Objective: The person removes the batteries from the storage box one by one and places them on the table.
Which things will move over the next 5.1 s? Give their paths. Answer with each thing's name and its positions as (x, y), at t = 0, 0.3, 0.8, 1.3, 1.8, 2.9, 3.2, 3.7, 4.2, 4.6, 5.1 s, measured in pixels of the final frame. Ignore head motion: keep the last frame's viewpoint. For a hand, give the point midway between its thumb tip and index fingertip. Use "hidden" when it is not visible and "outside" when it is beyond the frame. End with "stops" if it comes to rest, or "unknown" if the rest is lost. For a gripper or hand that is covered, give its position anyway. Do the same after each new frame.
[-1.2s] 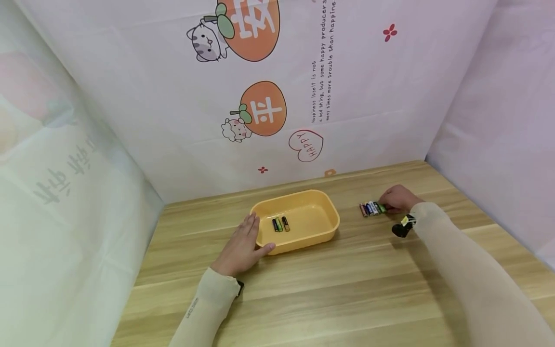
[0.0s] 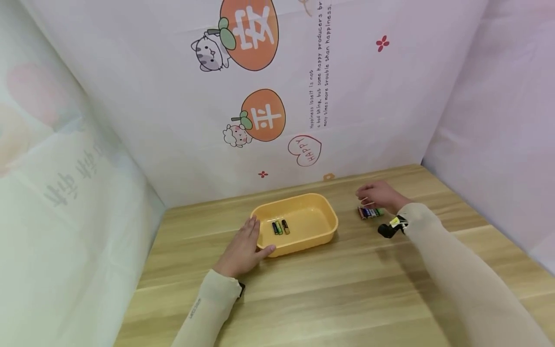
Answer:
right hand: (362, 192) (350, 192) (335, 195) (324, 196) (311, 202) (291, 213) (291, 218) (288, 223) (291, 227) (297, 226) (293, 221)

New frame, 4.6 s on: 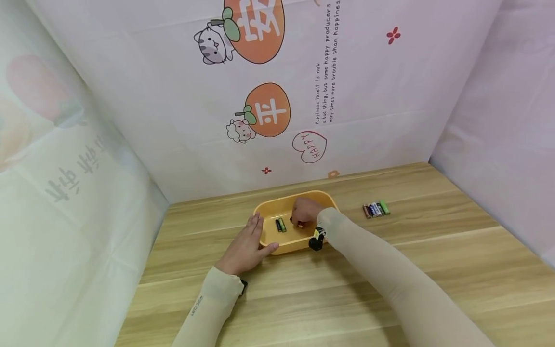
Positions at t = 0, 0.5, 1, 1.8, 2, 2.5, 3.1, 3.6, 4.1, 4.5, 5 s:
black and copper battery: (296, 223) (295, 218) (300, 218) (308, 212) (311, 209) (316, 207) (323, 202) (330, 201) (340, 200) (349, 200) (360, 201)
right hand: (301, 224) (297, 219) (301, 217) (310, 211) (312, 209) (317, 205) (325, 201) (331, 200) (341, 198) (350, 198) (361, 199)

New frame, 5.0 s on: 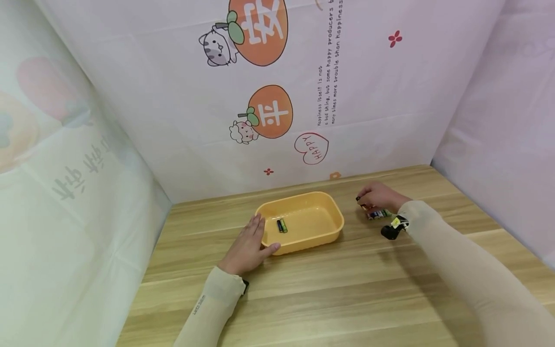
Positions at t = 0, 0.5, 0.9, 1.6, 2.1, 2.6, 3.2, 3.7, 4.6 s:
black and copper battery: (362, 202) (371, 203) (379, 203) (390, 202) (392, 206) stops
right hand: (362, 200) (372, 200) (379, 201) (391, 201) (394, 204) stops

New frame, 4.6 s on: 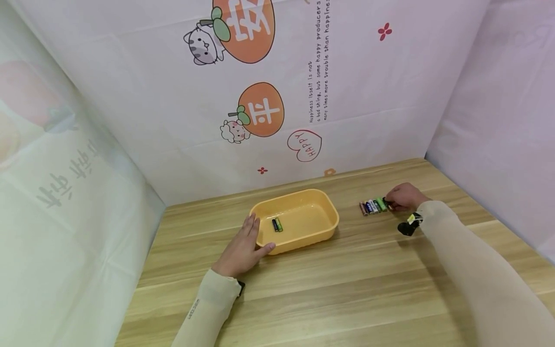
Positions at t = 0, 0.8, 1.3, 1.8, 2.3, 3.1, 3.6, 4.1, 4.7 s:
right hand: (392, 199) (396, 198) (381, 190) (370, 186) (353, 182) (324, 184) (313, 190) (303, 196) (295, 206)

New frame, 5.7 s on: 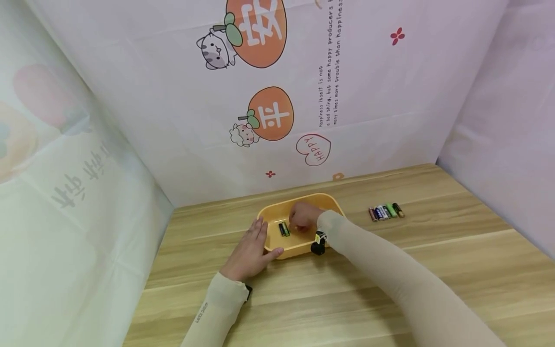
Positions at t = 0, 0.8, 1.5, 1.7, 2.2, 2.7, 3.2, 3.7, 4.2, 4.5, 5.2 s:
green and black battery: (286, 228) (294, 227) (300, 225) (305, 222) (312, 217) (324, 213) (337, 204) (352, 203) (371, 201) (384, 202) (396, 203)
right hand: (300, 227) (292, 229) (302, 222) (307, 221) (314, 215) (325, 210) (337, 201) (353, 200) (373, 197) (385, 199) (399, 201)

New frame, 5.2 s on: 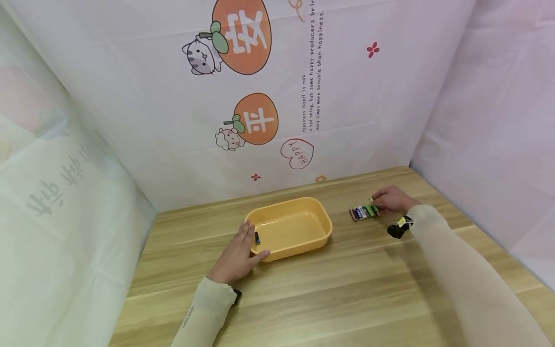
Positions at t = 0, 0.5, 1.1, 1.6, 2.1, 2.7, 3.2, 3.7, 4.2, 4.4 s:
right hand: (377, 202) (384, 203) (385, 206) (385, 206) (386, 208) (391, 208) (369, 196) (347, 198) (327, 204) (322, 206)

